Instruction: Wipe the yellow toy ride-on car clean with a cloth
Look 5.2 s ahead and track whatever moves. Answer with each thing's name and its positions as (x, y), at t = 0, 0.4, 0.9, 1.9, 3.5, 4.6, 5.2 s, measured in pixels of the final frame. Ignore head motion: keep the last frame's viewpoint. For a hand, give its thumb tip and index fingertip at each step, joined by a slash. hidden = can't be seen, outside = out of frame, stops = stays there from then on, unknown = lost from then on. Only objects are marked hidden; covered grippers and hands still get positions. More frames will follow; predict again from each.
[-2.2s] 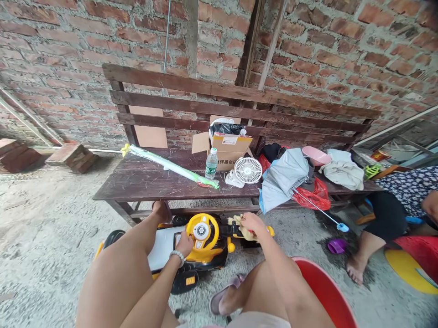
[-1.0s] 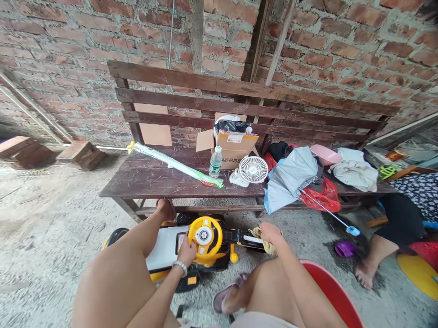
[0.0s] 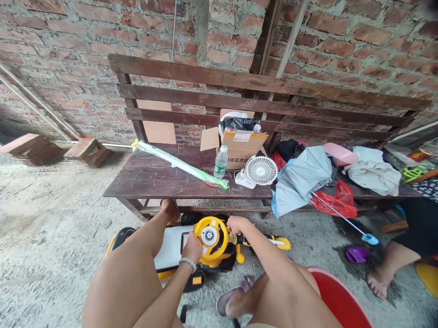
pale yellow patterned cloth: (232, 235) (232, 226) (273, 236) (211, 218) (196, 227) (237, 215) (245, 205)
right hand: (233, 241)/(229, 233) (239, 231)/(236, 227) (273, 238)/(270, 233) (213, 219)/(209, 211) (203, 228)/(199, 224) (239, 207)/(241, 200) (246, 200)/(249, 187)

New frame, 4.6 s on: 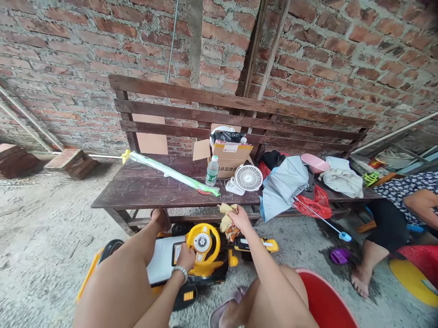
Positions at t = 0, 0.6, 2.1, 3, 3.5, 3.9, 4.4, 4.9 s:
pale yellow patterned cloth: (228, 220) (235, 211) (237, 211) (237, 210) (232, 211) (193, 233) (199, 254) (196, 263)
left hand: (192, 248)/(192, 247) (188, 249)/(191, 249) (188, 250)/(190, 248) (188, 250)/(190, 249) (188, 250)/(190, 249) (194, 248)/(194, 241) (191, 244)/(193, 243) (185, 238)/(191, 239)
right hand: (230, 212)/(232, 206) (236, 206)/(239, 194) (236, 207)/(242, 186) (236, 206)/(243, 185) (233, 207)/(237, 195) (195, 244)/(194, 229) (203, 269)/(198, 261) (200, 267)/(195, 265)

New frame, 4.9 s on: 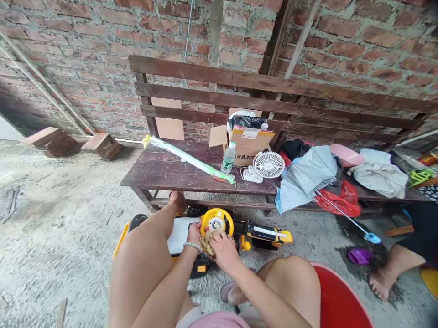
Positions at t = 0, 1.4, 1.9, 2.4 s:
pale yellow patterned cloth: (210, 242) (214, 243) (213, 219) hidden
right hand: (214, 247)/(209, 244) (218, 253)/(219, 243) (215, 232)/(211, 218) unknown

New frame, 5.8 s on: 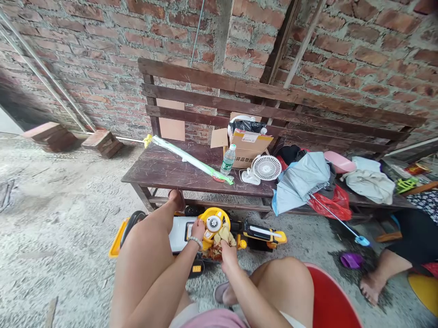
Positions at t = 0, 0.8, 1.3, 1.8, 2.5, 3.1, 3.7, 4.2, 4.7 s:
pale yellow patterned cloth: (222, 242) (205, 227) (240, 233) (269, 234) (270, 235) (275, 237) (278, 237) (237, 223) (252, 221)
right hand: (219, 238)/(220, 236) (208, 238)/(202, 234) (246, 245)/(242, 227) (274, 240)/(270, 228) (276, 240)/(273, 230) (279, 241)/(277, 230) (280, 240)/(283, 237) (242, 228)/(241, 218) (252, 214)/(252, 214)

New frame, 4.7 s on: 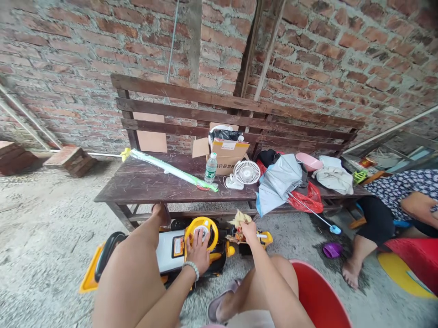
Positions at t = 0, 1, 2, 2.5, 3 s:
pale yellow patterned cloth: (239, 226) (233, 244) (229, 227) (259, 234) (221, 223)
right hand: (238, 219)/(238, 218) (236, 256)/(233, 240) (232, 233)/(230, 221) (256, 231)/(257, 230) (221, 229)/(222, 225)

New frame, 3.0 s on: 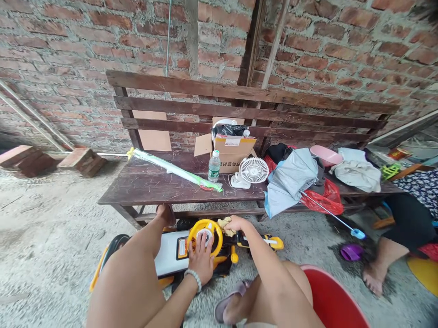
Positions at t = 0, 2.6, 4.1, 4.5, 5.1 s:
pale yellow patterned cloth: (227, 226) hidden (251, 244) (248, 247) (243, 255)

